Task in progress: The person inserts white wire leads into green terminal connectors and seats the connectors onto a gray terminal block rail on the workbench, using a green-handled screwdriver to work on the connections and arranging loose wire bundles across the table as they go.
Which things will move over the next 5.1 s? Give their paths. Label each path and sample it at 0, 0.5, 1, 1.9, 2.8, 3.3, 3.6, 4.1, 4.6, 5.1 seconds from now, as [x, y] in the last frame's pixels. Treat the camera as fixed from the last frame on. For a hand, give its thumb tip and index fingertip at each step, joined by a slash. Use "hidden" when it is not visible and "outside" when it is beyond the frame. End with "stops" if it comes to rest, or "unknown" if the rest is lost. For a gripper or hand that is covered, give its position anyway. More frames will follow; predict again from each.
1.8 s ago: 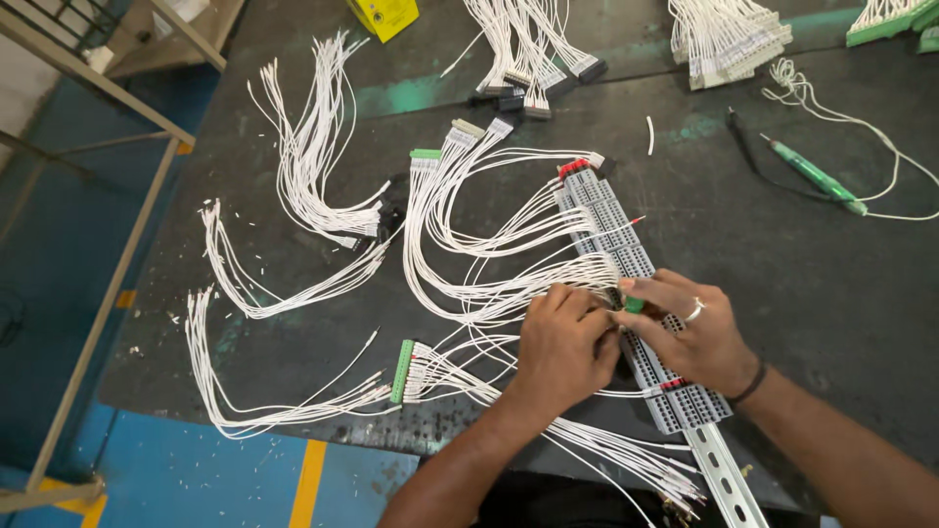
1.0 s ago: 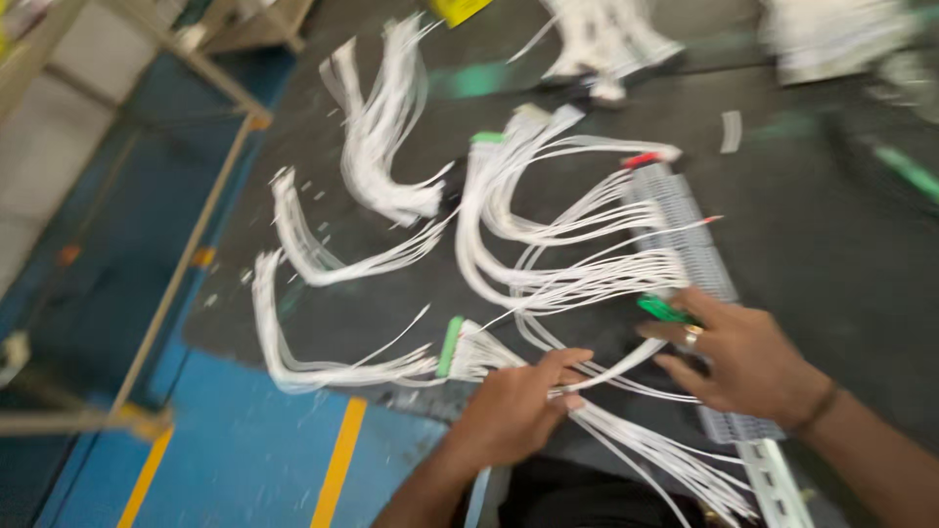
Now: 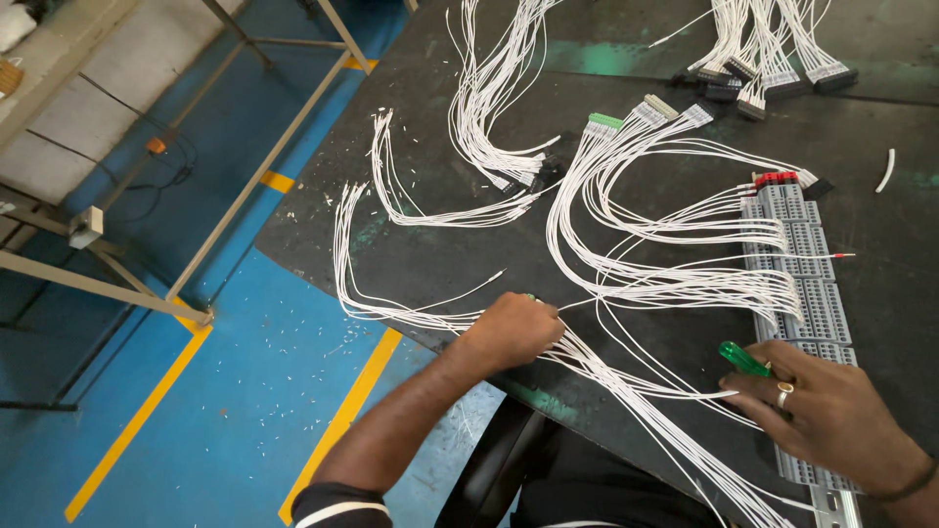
green-handled screwdriver: [753, 365] [752, 366] [883, 322] [904, 305] [803, 346] [819, 324] [744, 361] stops
white wire harness with green connector: [594, 362] [591, 355] [592, 355] [592, 352] [583, 355] [562, 340] [603, 368] stops
left hand: [551, 340]/[543, 335] [474, 269]/[481, 264] [793, 404]/[801, 399] [765, 377]/[751, 372] [762, 368]/[773, 353] [674, 357]/[677, 329] [590, 342]/[606, 329] [537, 336]/[547, 341] [551, 348]/[551, 346] [547, 337]/[544, 333]
right hand: [737, 408]/[730, 387] [734, 409]/[727, 385] [836, 360]/[828, 341] [856, 345]/[844, 310] [790, 351]/[816, 317] [800, 352]/[789, 329] [717, 402]/[727, 380] [725, 405]/[721, 376] [714, 404]/[717, 375] [715, 404]/[717, 374]

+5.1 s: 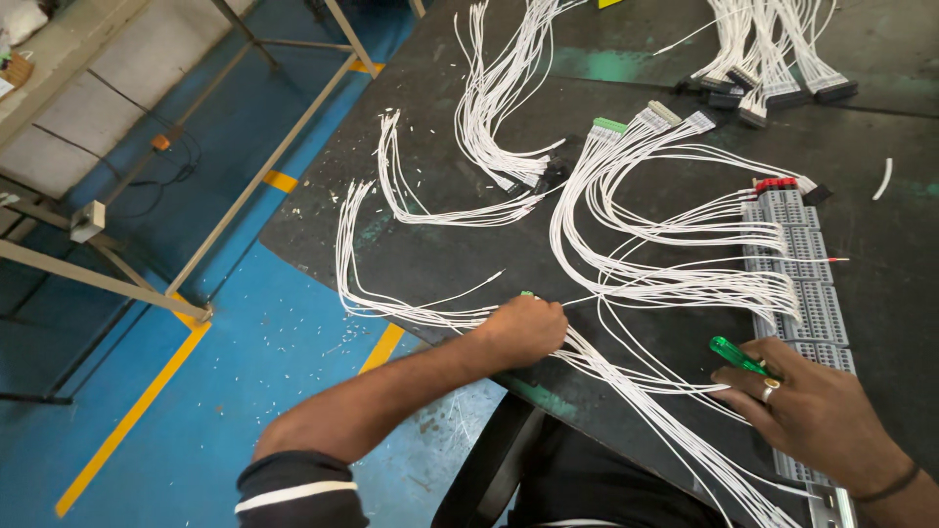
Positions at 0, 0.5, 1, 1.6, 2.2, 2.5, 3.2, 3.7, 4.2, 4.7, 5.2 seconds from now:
green-handled screwdriver: [744, 361] [742, 359] [751, 348] [795, 364] [894, 320] [835, 332] [813, 348] [796, 348] [916, 349] [778, 344] [777, 351]
white wire harness with green connector: [599, 361] [593, 353] [590, 346] [595, 339] [598, 342] [596, 340] [596, 334] [601, 334] [594, 333] [604, 340] [595, 349]
left hand: [548, 334]/[544, 330] [526, 317]/[525, 315] [505, 263]/[527, 261] [754, 343]/[735, 339] [756, 379]/[751, 374] [750, 367]/[749, 364] [757, 368]/[759, 357] [762, 368]/[768, 347] [726, 355]/[737, 347] [586, 292]/[593, 283] [532, 324]/[544, 327]
right hand: [714, 400]/[716, 370] [723, 402]/[722, 377] [715, 386]/[712, 351] [797, 419]/[798, 406] [873, 337]/[901, 283] [817, 352]/[867, 285] [778, 362]/[794, 330] [774, 362]/[793, 320] [868, 353]/[876, 334] [740, 376]/[748, 360] [749, 387]/[754, 371]

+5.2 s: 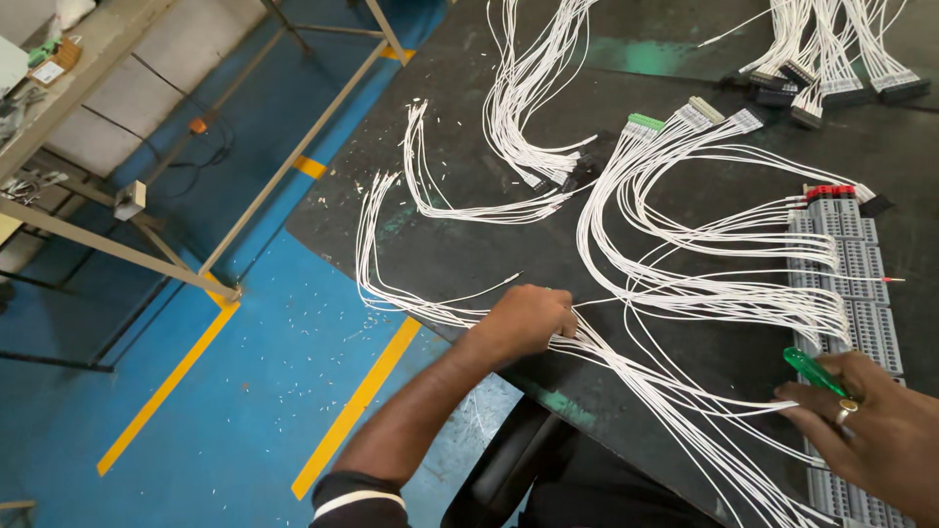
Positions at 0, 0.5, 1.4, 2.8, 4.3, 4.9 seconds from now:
green-handled screwdriver: [817, 375] [813, 375] [816, 375] [812, 367] [819, 361] [835, 389]
left hand: [551, 329]/[564, 333] [547, 331]/[552, 328] [554, 337]/[557, 333] [560, 328]/[569, 319] [796, 474]/[807, 446] [804, 393]/[786, 381]
right hand: [782, 411]/[790, 394] [775, 416]/[779, 396] [778, 413]/[786, 394] [774, 405]/[776, 383] [801, 423]/[784, 365] [806, 443]/[817, 422]

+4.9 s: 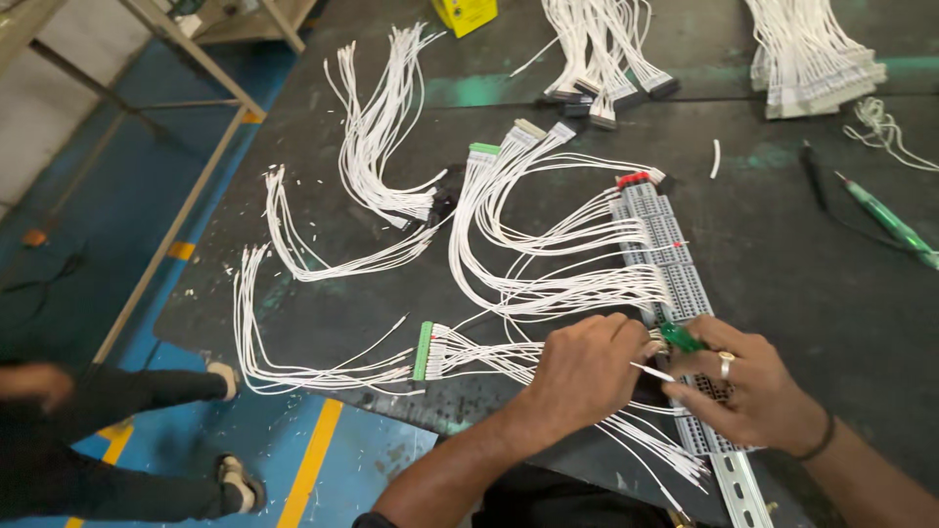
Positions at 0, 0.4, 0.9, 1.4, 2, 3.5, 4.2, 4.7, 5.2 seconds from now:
green-handled screwdriver: [681, 339] [670, 325] [725, 305] [687, 330] [684, 310] [669, 332] [683, 294] [686, 307] [690, 322]
white wire harness with green connector: [496, 359] [496, 359] [498, 356] [497, 353] [481, 356] [524, 357] [499, 353] [506, 343] [489, 358]
left hand: [652, 352]/[638, 346] [653, 355]/[651, 345] [649, 361]/[645, 354] [657, 362]/[658, 342] [580, 353]/[586, 330] [456, 347]/[457, 339] [638, 378]/[660, 348] [678, 354]/[671, 337] [655, 361]/[654, 348]
right hand: [674, 393]/[677, 372] [676, 364]/[670, 362] [712, 325]/[748, 256] [673, 347]/[682, 310] [676, 345]/[656, 314] [659, 376]/[652, 356] [653, 354]/[640, 325] unknown

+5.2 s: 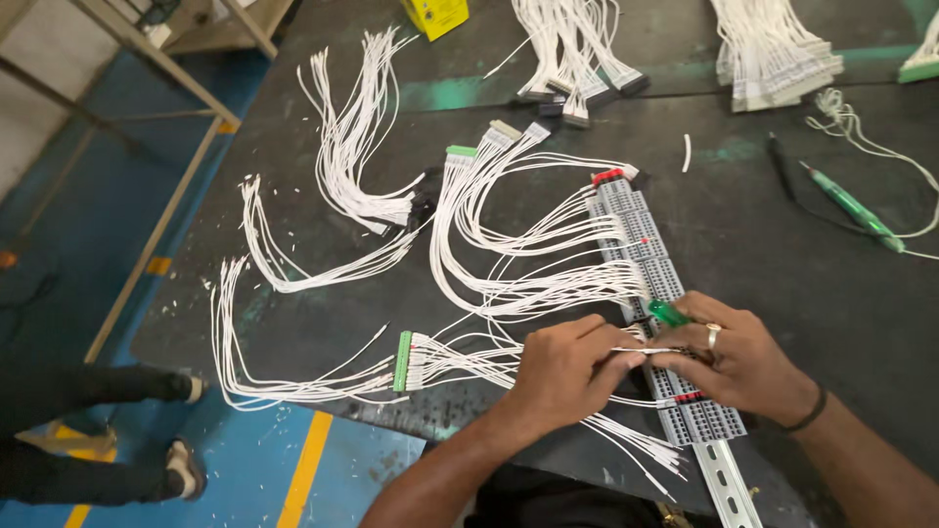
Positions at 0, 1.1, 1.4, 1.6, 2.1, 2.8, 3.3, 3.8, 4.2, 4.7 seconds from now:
green-handled screwdriver: [671, 317] [669, 314] [672, 329] [664, 335] [655, 310] [662, 325] [662, 325] [656, 325] [655, 324] [659, 313]
white wire harness with green connector: [472, 364] [480, 359] [480, 358] [477, 359] [458, 362] [503, 365] [510, 370] [508, 373] [498, 365] [449, 368]
left hand: [637, 358]/[636, 346] [640, 362]/[634, 354] [639, 361]/[637, 350] [643, 362]/[639, 352] [542, 375]/[541, 340] [434, 357]/[446, 356] [454, 355]/[453, 354] [464, 360]/[463, 354] [423, 351]/[425, 344] [545, 346]/[553, 331]
right hand: [661, 365]/[654, 344] [666, 334]/[673, 281] [652, 352]/[653, 317] [654, 351]/[658, 315] [647, 359]/[634, 320] [649, 362]/[638, 346] [649, 363]/[640, 347] [643, 364]/[633, 345] [641, 364]/[632, 348] [653, 360]/[633, 327]

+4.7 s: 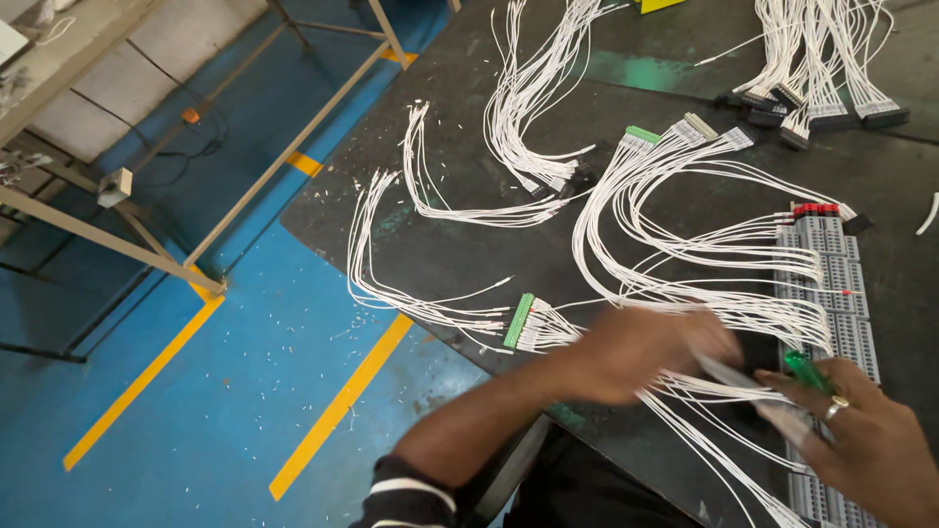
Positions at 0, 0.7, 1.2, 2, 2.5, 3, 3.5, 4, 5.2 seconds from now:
green-handled screwdriver: [808, 374] [855, 374] [874, 376] [825, 406] [783, 373] [797, 377] [802, 379] [799, 374] [863, 377]
white wire harness with green connector: [572, 339] [599, 349] [611, 351] [605, 347] [589, 345] [597, 356] [606, 364] [606, 352] [606, 350]
left hand: [684, 356]/[699, 344] [804, 405]/[808, 393] [770, 418]/[770, 412] [778, 425]/[791, 403] [675, 386]/[681, 352] [545, 325]/[554, 329] [557, 338]/[553, 338] [544, 321]/[547, 308] [796, 412]/[798, 398]
right hand: [779, 419]/[770, 377] [816, 428]/[818, 413] [848, 395]/[887, 333] [800, 412]/[820, 386] [753, 426]/[755, 376] [762, 410]/[756, 389] [764, 407]/[756, 388] [764, 411]/[759, 389] [828, 437]/[835, 424]

